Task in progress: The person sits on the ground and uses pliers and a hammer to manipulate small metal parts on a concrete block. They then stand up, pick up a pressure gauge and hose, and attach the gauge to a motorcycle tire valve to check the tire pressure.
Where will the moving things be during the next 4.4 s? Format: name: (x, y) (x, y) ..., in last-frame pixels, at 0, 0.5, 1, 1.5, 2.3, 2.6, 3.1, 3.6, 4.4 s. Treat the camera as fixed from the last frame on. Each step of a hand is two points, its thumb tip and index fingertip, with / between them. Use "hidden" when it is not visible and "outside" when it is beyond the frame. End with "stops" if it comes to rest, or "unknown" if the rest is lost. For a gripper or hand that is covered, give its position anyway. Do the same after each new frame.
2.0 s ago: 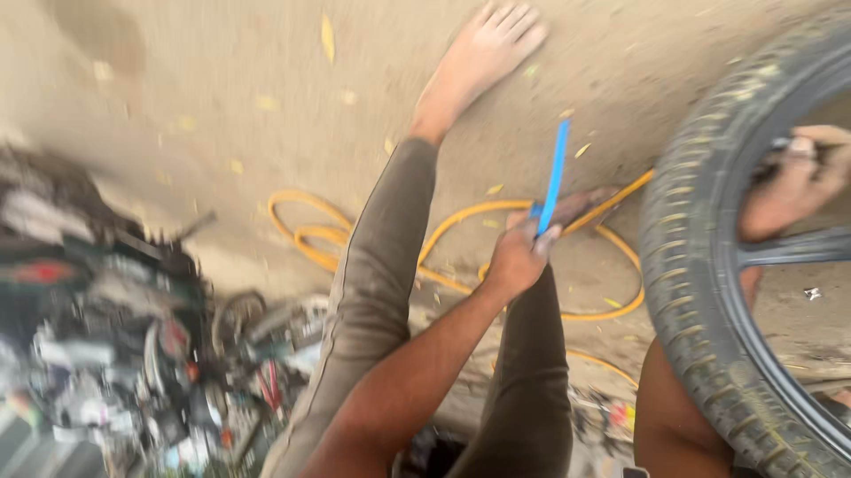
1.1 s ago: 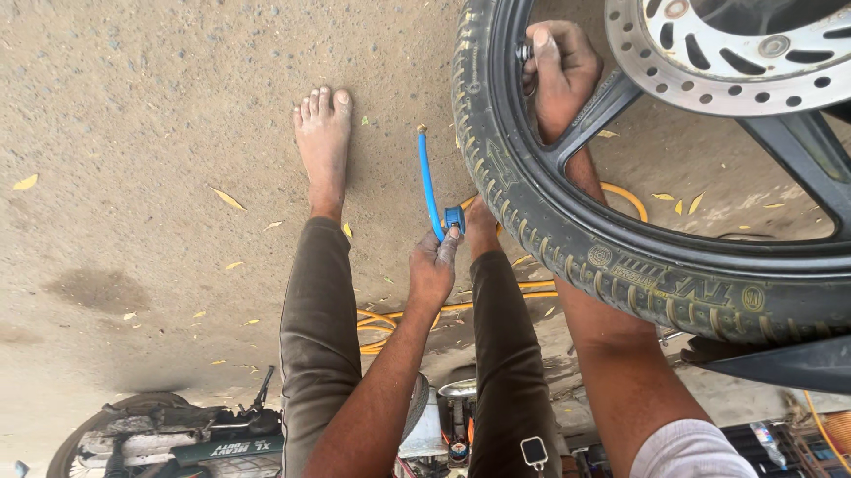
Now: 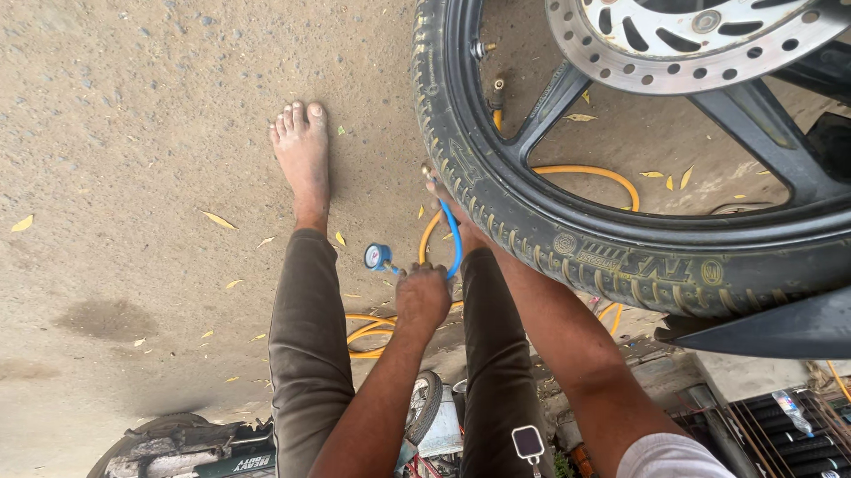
blue pressure gauge with short blue hose: (379, 258) (446, 319) (430, 243) (427, 244) (414, 248) (412, 246) (410, 247) (424, 252) (421, 248)
long orange air hose: (598, 173) (598, 173) (598, 173) (598, 173) (589, 159) (598, 151) (609, 139) (638, 132) (632, 131)
small black valve cap: (437, 139) (408, 195) stops
left hand: (452, 279)/(440, 277) (474, 282)/(463, 293) (397, 212)/(443, 222) (397, 214)/(436, 225) (395, 217)/(419, 238) (393, 215)/(415, 237) (393, 218)/(415, 239) (412, 222)/(425, 247) (408, 217)/(424, 243)
right hand: (489, 117)/(484, 113) (522, 90)/(518, 82) (539, 107)/(538, 103) (526, 124)/(528, 119) (498, 109)/(501, 103) (487, 119)/(492, 113) (483, 113)/(490, 106) (477, 56)/(486, 49) (474, 52)/(484, 46)

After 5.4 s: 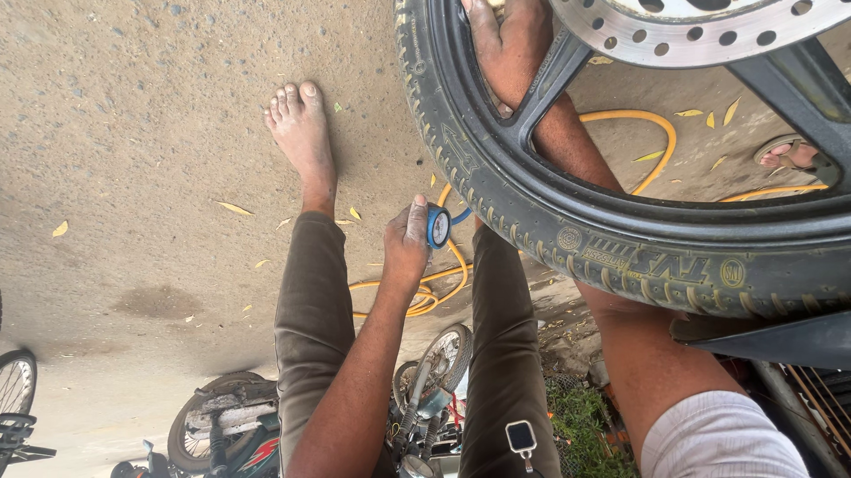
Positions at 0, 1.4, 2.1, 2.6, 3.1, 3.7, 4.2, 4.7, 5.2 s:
blue pressure gauge with short blue hose: (437, 226) (454, 224) (428, 222) (429, 264) (433, 240) (436, 250) stops
long orange air hose: (644, 116) (614, 148) stops
left hand: (419, 198)/(437, 218) (417, 194)/(459, 200) (408, 193)/(438, 208) (450, 262)/(434, 278) (442, 240)/(433, 253) (428, 228)/(426, 235) stops
right hand: (494, 20)/(499, 24) (591, 132)/(587, 129) (521, 163)/(525, 155) (410, 171)/(410, 160) (508, 80)/(518, 68) (517, 46)/(531, 31) (517, 42)/(532, 23) (516, 39)/(534, 18) unknown

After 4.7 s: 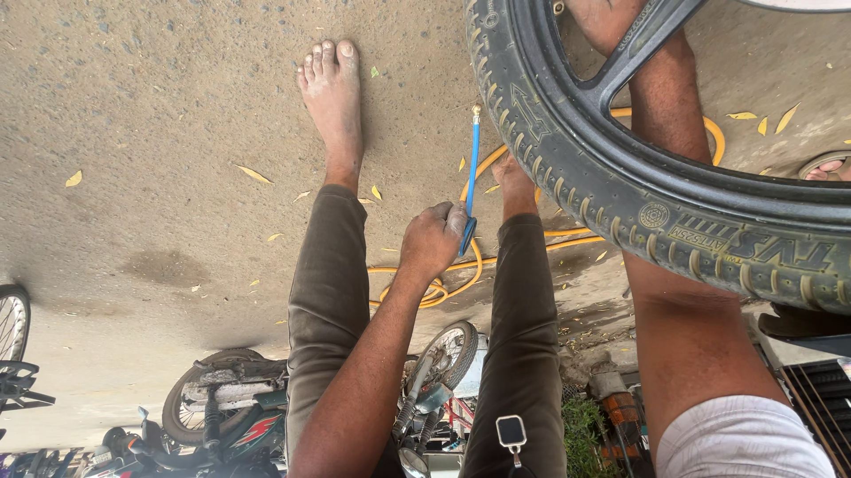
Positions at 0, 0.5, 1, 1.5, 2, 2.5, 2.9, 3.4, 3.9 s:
blue pressure gauge with short blue hose: (465, 234) (466, 234) (464, 230) (450, 168) (406, 317) hidden hidden hidden hidden
long orange air hose: (711, 127) (711, 127) (711, 127) (577, 216) outside hidden hidden hidden hidden
left hand: (460, 206)/(458, 220) (461, 206)/(458, 217) (464, 204)/(455, 214) (475, 178)/(460, 182) (456, 316)/(444, 285) unknown

